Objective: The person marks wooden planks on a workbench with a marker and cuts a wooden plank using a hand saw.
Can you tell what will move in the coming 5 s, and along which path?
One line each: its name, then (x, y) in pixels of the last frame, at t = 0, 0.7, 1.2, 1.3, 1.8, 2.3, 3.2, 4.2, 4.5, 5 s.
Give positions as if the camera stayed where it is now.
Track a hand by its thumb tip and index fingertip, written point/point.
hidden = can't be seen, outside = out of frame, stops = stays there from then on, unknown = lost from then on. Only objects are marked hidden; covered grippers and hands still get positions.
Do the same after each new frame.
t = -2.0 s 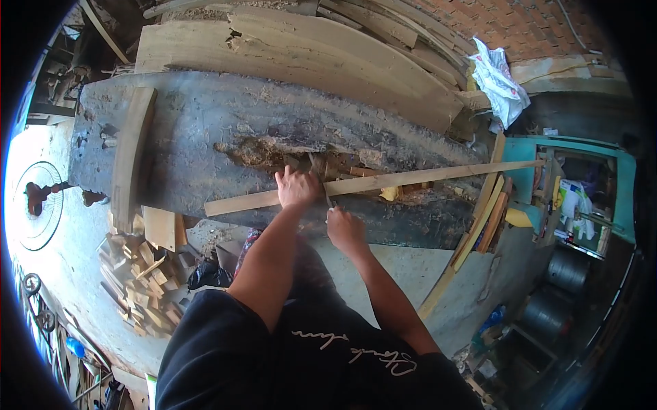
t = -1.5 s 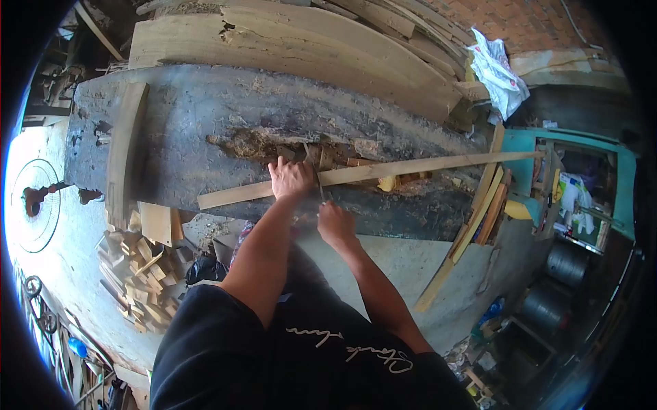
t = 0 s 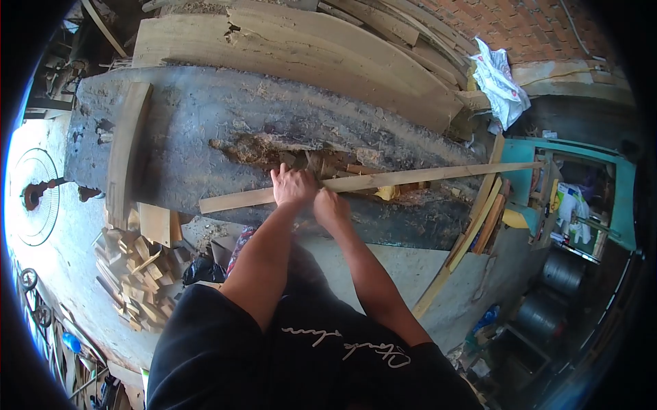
right hand: (320, 196)/(324, 199) (321, 205)/(325, 211) (320, 204)/(324, 205) (323, 214)/(329, 216) (319, 197)/(324, 201) (322, 205)/(325, 207) (320, 201)/(325, 205) (323, 205)/(328, 211) (326, 209)/(330, 216) (319, 196)/(325, 202)

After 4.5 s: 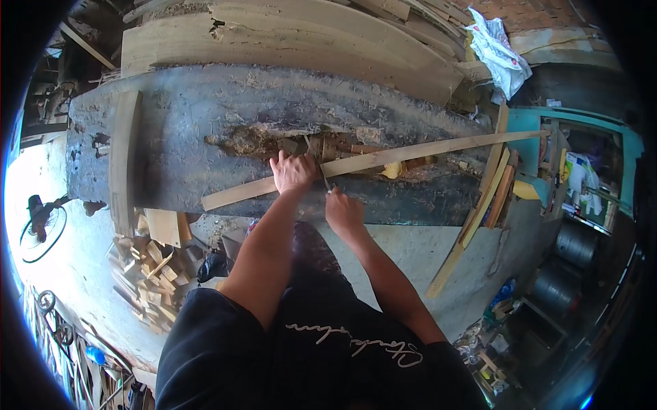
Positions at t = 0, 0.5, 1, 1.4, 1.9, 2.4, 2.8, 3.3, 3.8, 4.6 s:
long thin wooden plank: (374, 159) (377, 160) (381, 157) (382, 157) (385, 158) (386, 157) (386, 157) (385, 158) (390, 157) (390, 162)
narrow-bladed hand saw: (320, 170) (318, 166) (322, 170) (322, 170) (319, 163) (323, 169) (322, 171) (320, 167) (326, 179) (372, 248)
right hand: (329, 193)/(334, 200) (321, 181)/(328, 186) (328, 196)/(334, 199) (328, 196)/(334, 199) (322, 180)/(326, 184) (331, 197)/(334, 199) (326, 193)/(331, 197) (324, 185)/(329, 189) (332, 204)/(336, 208) (378, 286)/(383, 287)

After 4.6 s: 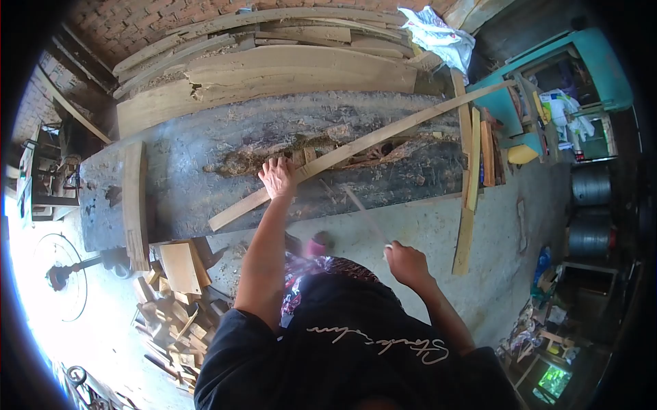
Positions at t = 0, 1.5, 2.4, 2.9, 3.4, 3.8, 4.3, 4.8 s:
long thin wooden plank: (361, 143) (350, 149) (342, 147) (334, 151) (340, 149) stops
narrow-bladed hand saw: (368, 216) (362, 201) (315, 185) (292, 177) (287, 176) (287, 175) (287, 175) (285, 169)
left hand: (289, 163)/(282, 162) (284, 184)/(283, 176) (279, 187)/(273, 171) (271, 165)/(270, 165) stops
right hand: (387, 252)/(394, 254) (370, 242)/(375, 245) (327, 225)/(335, 228) (303, 211)/(312, 215) (302, 208)/(311, 211) (302, 205)/(309, 208) (303, 205)/(307, 208) (300, 199)/(304, 201)

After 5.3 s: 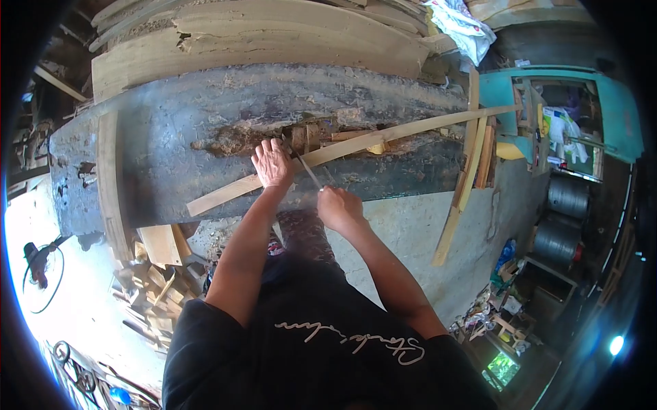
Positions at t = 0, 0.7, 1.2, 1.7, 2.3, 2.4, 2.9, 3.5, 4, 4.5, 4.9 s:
long thin wooden plank: (353, 146) (355, 143) (355, 147) (359, 142) (357, 142) (354, 143) (351, 143) (354, 142) (356, 142) (379, 141) (390, 139)
narrow-bladed hand saw: (306, 166) (299, 158) (301, 162) (300, 157) (297, 150) (296, 152) (296, 153) (299, 152) (349, 176) (378, 186) (358, 162)
left hand: (283, 152)/(278, 144) (285, 148)/(279, 152) (284, 151)/(279, 156) (286, 148)/(279, 152) (286, 148)/(280, 152) (285, 149)/(279, 153) (284, 148)/(279, 153) (284, 147)/(278, 146) (285, 146)/(279, 147) (329, 144)/(320, 146) (329, 138)/(319, 142)
right hand: (325, 198)/(327, 201) (314, 196)/(315, 198) (314, 200)/(318, 203) (314, 191)/(314, 192) (307, 175)/(310, 178) (306, 177)/(309, 180) (308, 181)/(311, 185) (310, 186)/(315, 188) (358, 223)/(364, 228) (376, 225)/(376, 232) (370, 200)/(372, 207)

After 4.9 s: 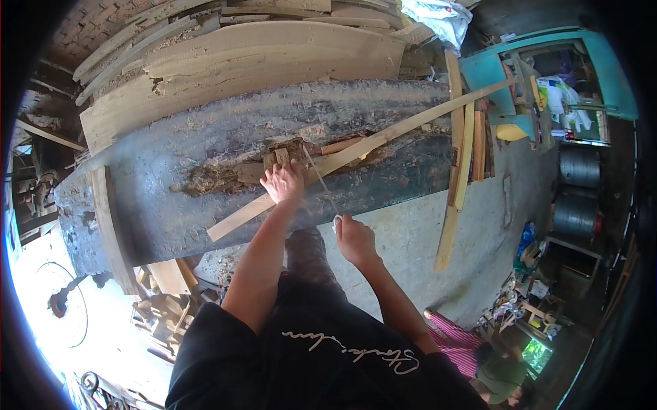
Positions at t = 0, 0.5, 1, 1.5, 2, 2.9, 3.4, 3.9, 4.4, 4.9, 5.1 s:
narrow-bladed hand saw: (321, 182) (319, 174) (317, 171) (316, 171) (308, 162) (314, 167) stops
right hand: (338, 220)/(344, 226) (334, 210)/(343, 213) (336, 202)/(343, 207) (335, 203)/(337, 206) (323, 185)/(326, 187) (334, 202)/(340, 209) (327, 197)/(333, 202) (325, 190)/(330, 196) (336, 197)/(342, 203) (330, 197)/(338, 204) (328, 196)/(334, 203)

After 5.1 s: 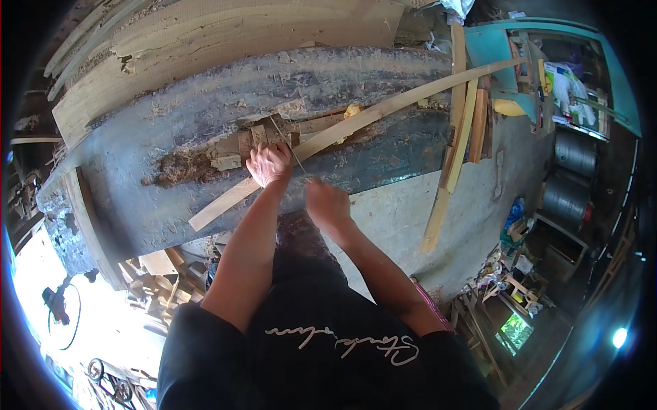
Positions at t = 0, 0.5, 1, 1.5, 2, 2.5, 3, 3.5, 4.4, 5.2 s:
narrow-bladed hand saw: (292, 151) (290, 158) (296, 161) (289, 148) (289, 148) (285, 146) (286, 145) (290, 149) (282, 141) (283, 139)
right hand: (308, 185)/(315, 191) (306, 188)/(311, 191) (311, 191)/(317, 194) (302, 176)/(306, 180) (306, 177)/(311, 186) (300, 171)/(306, 177) (300, 170)/(307, 177) (309, 185)/(316, 194) (296, 163)/(303, 171) (295, 164)/(303, 170)

